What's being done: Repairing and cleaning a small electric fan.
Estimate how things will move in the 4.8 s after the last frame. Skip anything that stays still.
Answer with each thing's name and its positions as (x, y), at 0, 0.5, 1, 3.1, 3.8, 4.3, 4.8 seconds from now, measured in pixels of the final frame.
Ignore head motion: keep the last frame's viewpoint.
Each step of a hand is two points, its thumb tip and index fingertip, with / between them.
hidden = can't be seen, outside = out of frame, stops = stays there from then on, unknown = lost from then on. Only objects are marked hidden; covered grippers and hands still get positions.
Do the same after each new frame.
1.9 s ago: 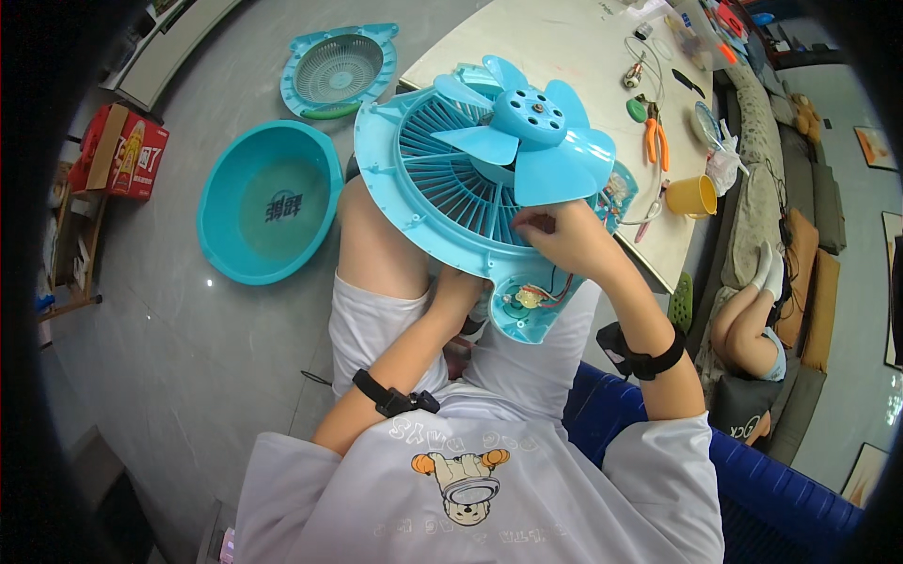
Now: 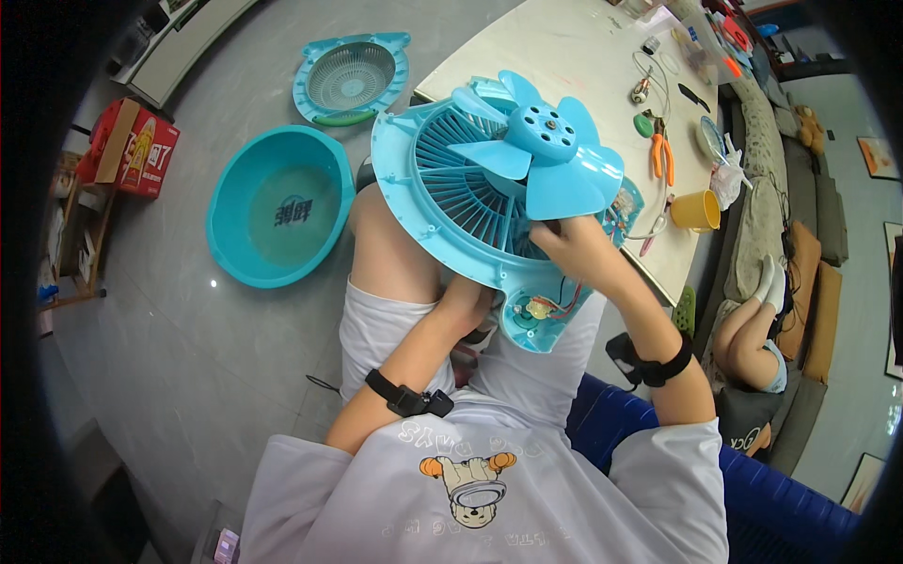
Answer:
blue-gray striped cleaning cloth: (525, 243) (534, 228) (529, 231) (576, 216) (544, 218) (556, 241) (545, 228)
left hand: (490, 243)/(504, 245) (492, 243)/(502, 243) (493, 246)/(503, 245) (504, 256)/(503, 241) (495, 261)/(501, 248) (502, 275)/(509, 258) (497, 272)/(506, 255)
right hand: (534, 225)/(535, 212) (553, 212)/(549, 204) (532, 205)/(538, 194) (554, 196)/(552, 183) (560, 214)/(564, 218) (571, 234)/(572, 237) (554, 227)/(554, 220)

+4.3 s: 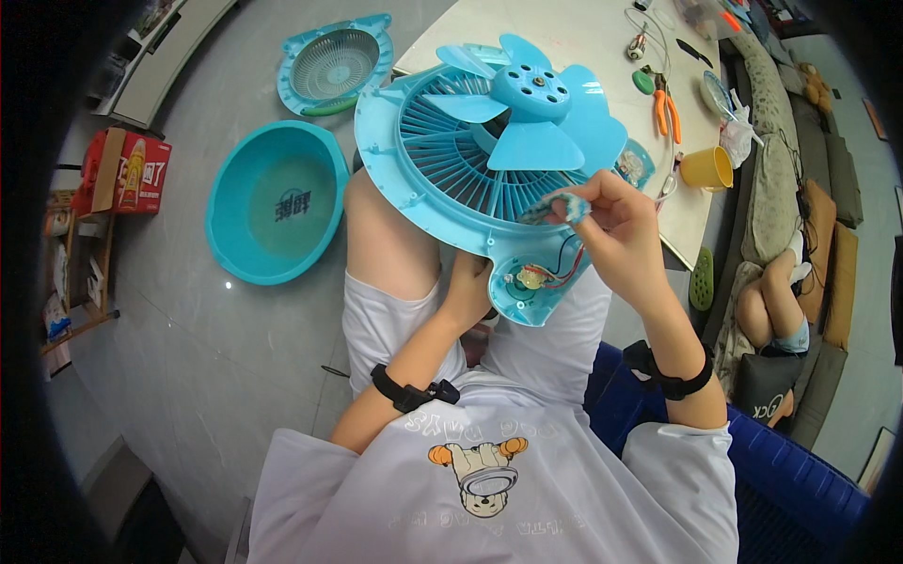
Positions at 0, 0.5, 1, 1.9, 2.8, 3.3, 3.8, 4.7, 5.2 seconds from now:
blue-gray striped cleaning cloth: (556, 209) (543, 196) (532, 205) (482, 320) (518, 208) (522, 196) (527, 197) (529, 202) (562, 209)
left hand: (503, 249)/(510, 231) (498, 246)/(505, 228) (488, 249)/(497, 235) (494, 246)/(500, 230) (478, 211)/(511, 211) (502, 216)/(506, 213) (506, 204)/(499, 185) (507, 218)/(503, 215) (506, 238)/(511, 224)
right hand: (569, 201)/(571, 204) (550, 195)/(550, 187) (543, 206)/(541, 194) (539, 204)/(532, 201) (521, 203)/(523, 191) (525, 198)/(533, 181) (515, 181)/(526, 162) (530, 170)/(536, 159) (569, 200)/(569, 194)

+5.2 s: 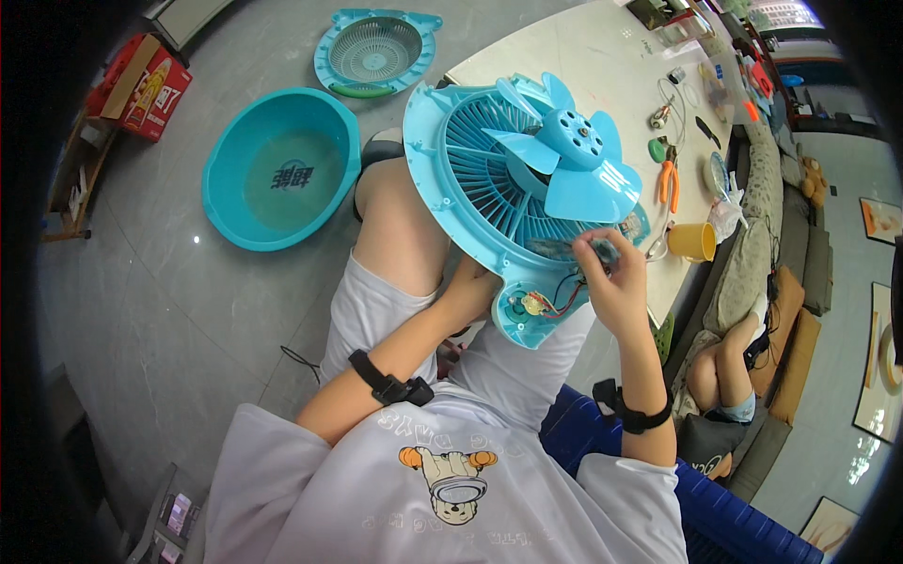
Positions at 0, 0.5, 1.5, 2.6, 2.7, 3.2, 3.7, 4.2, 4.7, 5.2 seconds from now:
blue-gray striped cleaning cloth: (567, 250) (557, 228) (565, 238) (553, 241) (554, 235) (556, 235) (554, 231) (544, 239) (549, 232) (545, 228)
left hand: (507, 263)/(515, 251) (516, 248)/(517, 235) (516, 264)/(530, 251) (497, 268)/(509, 256) (497, 264)/(510, 251) (498, 263)/(514, 253) (496, 267)/(506, 250) (501, 273)/(507, 247) (509, 253)/(514, 250) (496, 225)/(521, 236)
right hand: (579, 243)/(580, 238) (573, 229)/(574, 224) (589, 228)/(589, 226) (568, 233)/(571, 226) (580, 226)/(584, 219) (580, 228)/(584, 219) (573, 226)/(578, 217) (541, 230)/(542, 226) (545, 237)/(541, 229) (534, 236)/(533, 224)

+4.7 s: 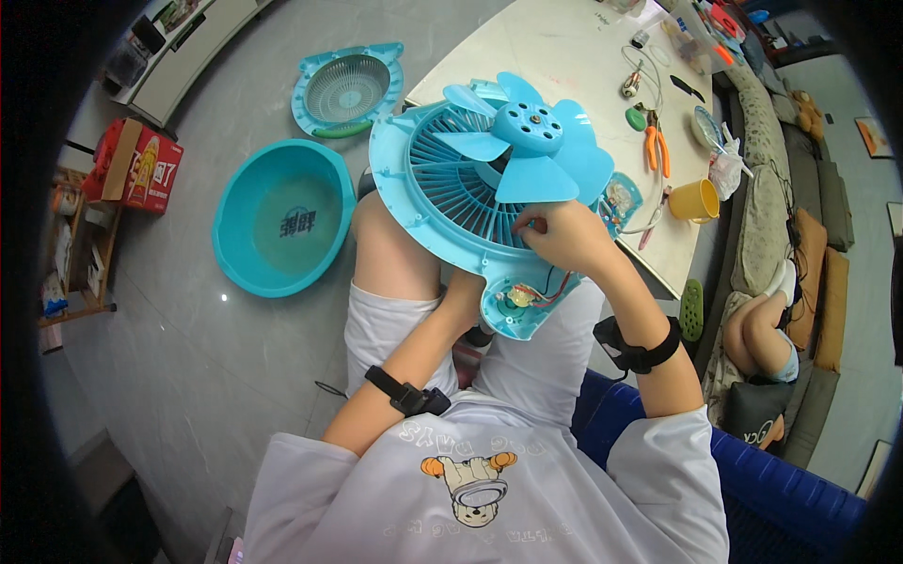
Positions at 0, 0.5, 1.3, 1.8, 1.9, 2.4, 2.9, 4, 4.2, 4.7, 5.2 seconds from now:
blue-gray striped cleaning cloth: (536, 226) (530, 222) (489, 301) (514, 267) (519, 261) (542, 228) (535, 227) (530, 222) (535, 221) (523, 228) (514, 230)
left hand: (503, 253)/(508, 249) (483, 230)/(510, 235) (491, 231)/(504, 226) (513, 234)/(507, 214) (514, 227)/(503, 201) (516, 245)/(506, 232) (504, 244)/(498, 236) (499, 269)/(506, 253) (504, 266)/(511, 247) (502, 278)/(506, 261) (507, 293)/(511, 269)
right hand: (530, 230)/(526, 224) (520, 232)/(517, 221) (521, 220)/(533, 203) (515, 205)/(529, 193) (511, 207)/(527, 192) (533, 191)/(537, 190) (522, 197)/(534, 189) (521, 231)/(527, 213) (530, 225)/(537, 213) (521, 222)/(528, 227) (521, 227)/(528, 227)

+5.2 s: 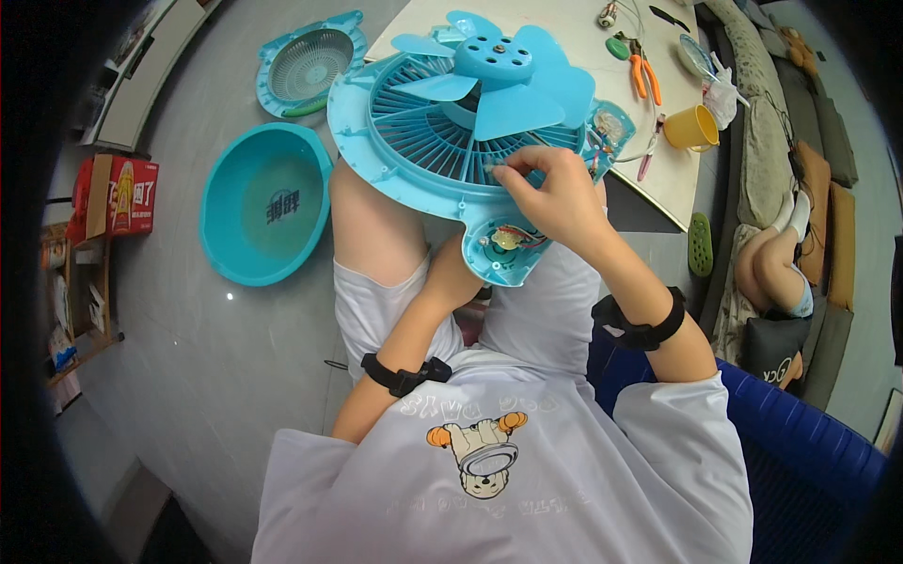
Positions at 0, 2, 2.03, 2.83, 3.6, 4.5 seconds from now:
left hand: (500, 240)/(501, 214) (466, 184)/(482, 183) (465, 185)/(482, 184) (450, 189)/(483, 188) (474, 210)/(478, 195) (476, 196)/(479, 185)
right hand: (501, 166)/(511, 166) (494, 170)/(491, 162) (494, 170)/(491, 162) (499, 163)/(502, 149) (483, 134)/(486, 128) (496, 130)/(498, 116)

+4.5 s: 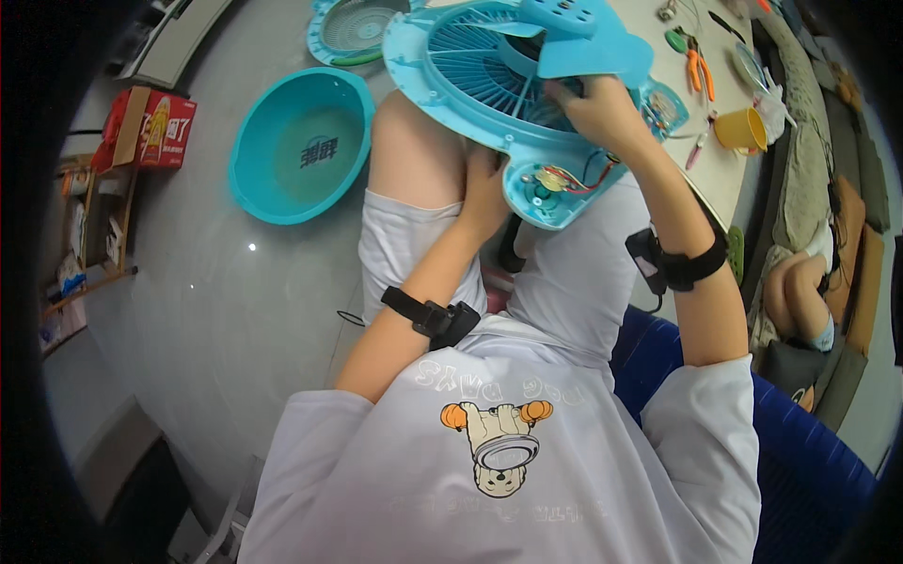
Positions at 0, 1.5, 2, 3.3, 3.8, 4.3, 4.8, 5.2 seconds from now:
turquoise fan body with blades: (528, 73) (521, 87) (514, 81) (519, 74) (524, 86) (520, 71) (574, 24) (559, 13)
blue-gray striped cleaning cloth: hidden (549, 105) (572, 128) (564, 114) (566, 134) hidden hidden hidden
left hand: (521, 146)/(525, 137) (536, 164)/(529, 152) (514, 162)/(522, 154) (523, 158)/(535, 143) (507, 194)/(517, 189) (478, 121)/(511, 126) (504, 47)/(535, 47) (453, 18)/(482, 22)
right hand: (548, 84)/(551, 73) (549, 99)/(549, 86) (580, 114)/(580, 105) (573, 101)/(567, 93) (547, 131)/(547, 112) (564, 153)/(565, 142) (564, 76)/(567, 69) (514, 45)/(517, 40)

